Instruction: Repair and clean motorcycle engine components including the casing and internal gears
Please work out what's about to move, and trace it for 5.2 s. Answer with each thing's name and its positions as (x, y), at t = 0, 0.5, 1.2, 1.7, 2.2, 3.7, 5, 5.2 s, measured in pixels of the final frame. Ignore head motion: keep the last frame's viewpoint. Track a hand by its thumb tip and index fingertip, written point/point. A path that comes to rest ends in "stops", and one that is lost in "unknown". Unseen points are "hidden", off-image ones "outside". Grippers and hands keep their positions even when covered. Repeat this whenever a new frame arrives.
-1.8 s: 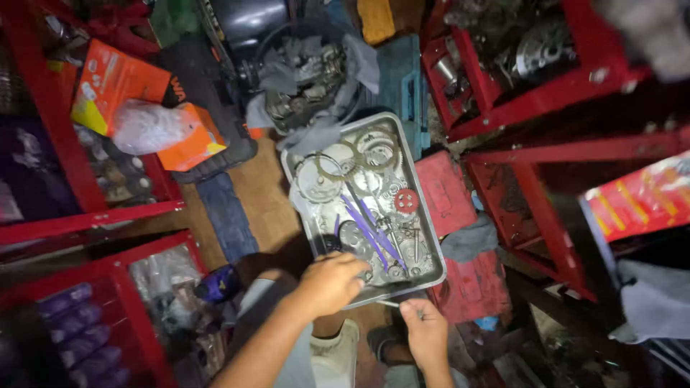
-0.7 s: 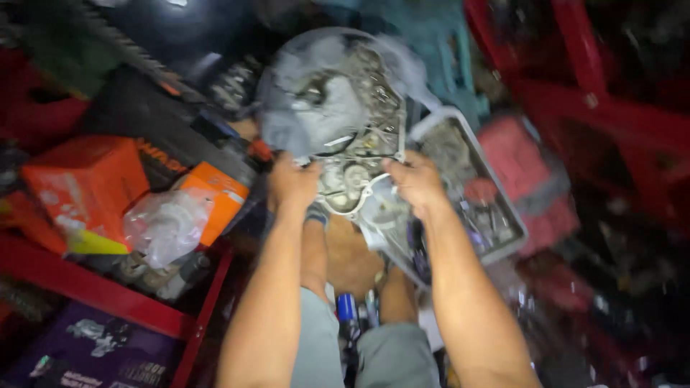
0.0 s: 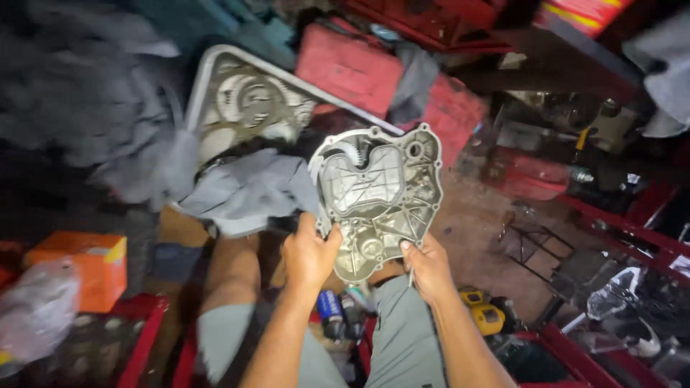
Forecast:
silver engine casing: (377, 199) (460, 164) (446, 171) (487, 167) stops
small ribbed metal cover: (364, 180) (445, 149) (446, 165) (425, 195) (428, 210) stops
long silver bolt: (412, 275) (438, 245) (467, 213) (492, 205) (489, 197) (453, 194) (478, 182) (481, 181)
left hand: (338, 229)/(318, 232) (427, 201)/(403, 198) (417, 185)/(422, 149) (370, 221)/(382, 182) (413, 160)/(409, 164) (458, 190)/(467, 187) (440, 144)/(437, 145) (422, 132)/(435, 122)
right hand: (401, 240)/(405, 242) (483, 201)/(485, 198) (465, 192)/(475, 179) (508, 192)/(509, 189) (503, 190)/(502, 192) (456, 192)/(462, 179) (488, 175)/(495, 169) (491, 178)/(501, 171)

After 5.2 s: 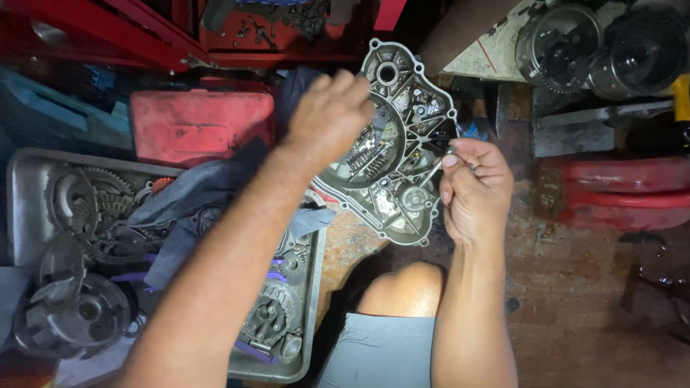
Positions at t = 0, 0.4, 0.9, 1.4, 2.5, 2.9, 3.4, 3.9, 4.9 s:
long silver bolt: (433, 170) (436, 172) (435, 171) (431, 173) (414, 181) (413, 178) (417, 172) (437, 179) (439, 179)
left hand: (346, 126)/(358, 108) (344, 122)/(342, 118) (365, 106)/(364, 105) (379, 109)/(372, 113) (404, 172)/(406, 174) (403, 160)/(408, 168) (402, 162)/(410, 171) (353, 116)/(362, 106) (361, 117)/(367, 130)
right hand: (449, 161)/(458, 146) (450, 158)/(461, 145) (447, 159)/(460, 147) (439, 162)/(448, 148) (417, 173)/(422, 150) (417, 172)/(421, 150) (420, 173)/(423, 153) (448, 170)/(449, 149) (451, 169)/(453, 149)

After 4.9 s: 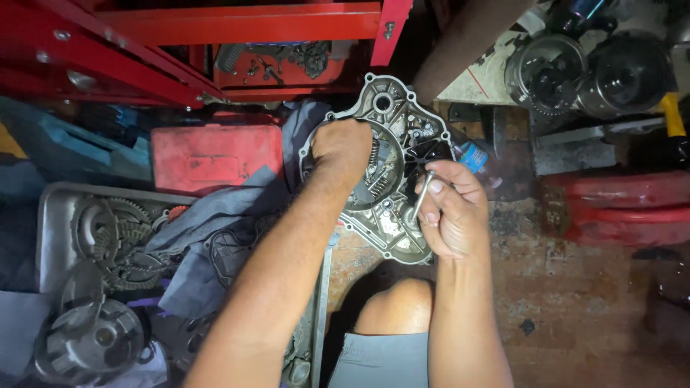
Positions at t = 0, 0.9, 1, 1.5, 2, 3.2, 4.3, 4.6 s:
bunch of silver bolts: hidden (347, 151) (343, 150) (317, 146) (338, 197) (350, 202) (298, 212) (300, 213)
left hand: (347, 137)/(355, 150) (337, 154)/(346, 143) (334, 158)/(347, 148) (332, 160)/(338, 148) (335, 190)/(346, 181) (350, 195)/(356, 192) (297, 209)/(305, 205) (299, 208)/(306, 204)
right hand: (433, 185)/(434, 165) (424, 176)/(414, 163) (429, 169)/(422, 155) (399, 180)/(400, 190) (361, 209)/(360, 203) (377, 178)/(370, 173) (387, 169)/(393, 163) (333, 151)/(350, 149)

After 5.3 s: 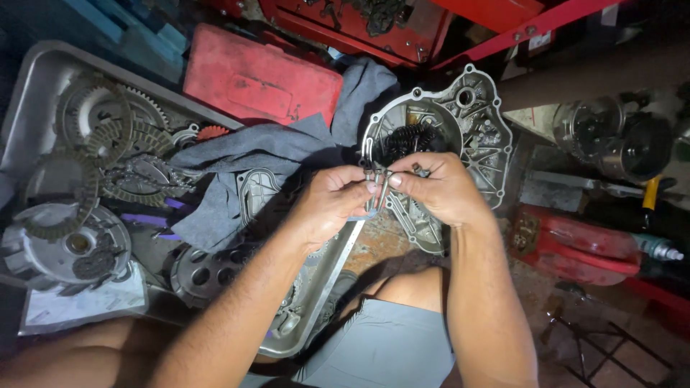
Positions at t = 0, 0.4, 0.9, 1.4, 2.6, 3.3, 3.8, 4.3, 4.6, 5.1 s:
bunch of silver bolts: (371, 188) (374, 189) (367, 191) (367, 192) (366, 191) (379, 198) (391, 208) (376, 209) (373, 205) (376, 198)
left hand: (376, 187)/(378, 179) (380, 187)/(382, 183) (371, 189)/(375, 185) (371, 189)/(373, 184) (371, 187)/(373, 182) (383, 198)/(386, 190) (391, 208)/(397, 200) (378, 218)/(385, 203) (377, 214)/(384, 198) (379, 200)/(382, 193)
right hand: (392, 186)/(390, 173) (392, 187)/(393, 173) (431, 165)/(435, 151) (405, 162)/(403, 166) (416, 153)/(418, 159) (409, 198)/(401, 205) (411, 218)/(406, 219) (407, 146)/(398, 144) (401, 147)/(397, 139) (384, 197)/(386, 185)

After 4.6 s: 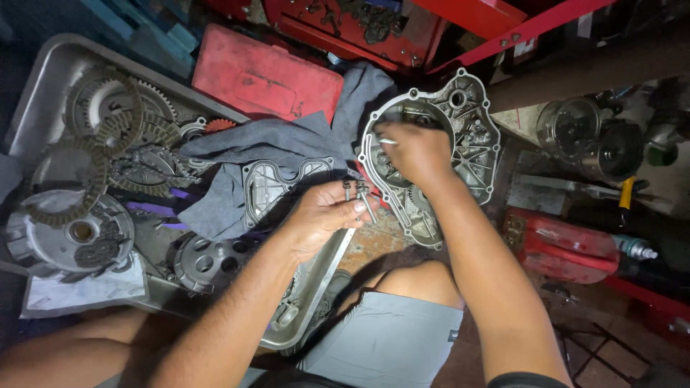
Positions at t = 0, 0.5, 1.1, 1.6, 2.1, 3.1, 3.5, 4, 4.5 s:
bunch of silver bolts: (359, 199) (362, 193) (349, 195) (353, 191) (355, 193) (362, 189) (352, 181) (325, 191) (334, 188)
left hand: (363, 208)/(370, 192) (365, 194)/(368, 188) (352, 200)/(357, 181) (358, 196)/(360, 170) (357, 194)/(356, 165) (350, 176)/(370, 161) (356, 178)/(357, 158) (333, 177)/(331, 168) (337, 174)/(338, 171)
right hand: (386, 142)/(382, 134) (369, 191)/(372, 180) (419, 153)/(417, 159) (419, 149)/(419, 158) (414, 151)/(414, 155) (388, 178)/(388, 175) (417, 161)/(416, 151) (442, 218)/(443, 209) (375, 214)/(376, 216)

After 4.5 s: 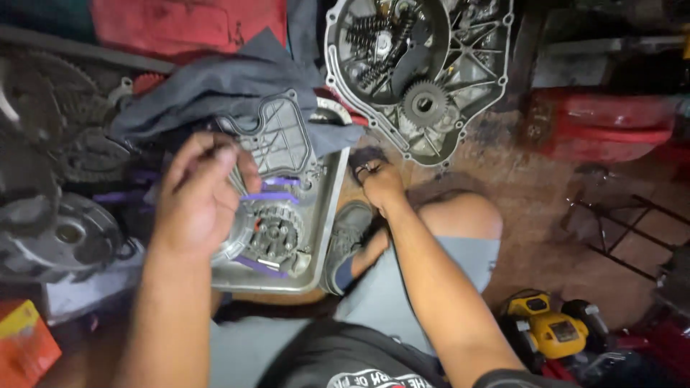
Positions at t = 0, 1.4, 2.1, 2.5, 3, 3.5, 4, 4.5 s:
bunch of silver bolts: (231, 170) (312, 260) (311, 272) (313, 275) (245, 244) (242, 236) (256, 210) (258, 221)
left hand: (226, 151)/(231, 146) (264, 235)/(321, 216) (262, 242)/(323, 217) (306, 252)/(321, 227) (256, 258)/(260, 228) (241, 241)/(245, 212) (267, 216)/(268, 183) (262, 220)/(268, 196)
right hand: (357, 173)/(360, 175) (320, 259)/(306, 252) (319, 266)/(309, 261) (315, 272)/(304, 267) (340, 194)/(338, 184) (367, 174)/(363, 169) (433, 106)/(429, 90) (417, 68)/(407, 69)

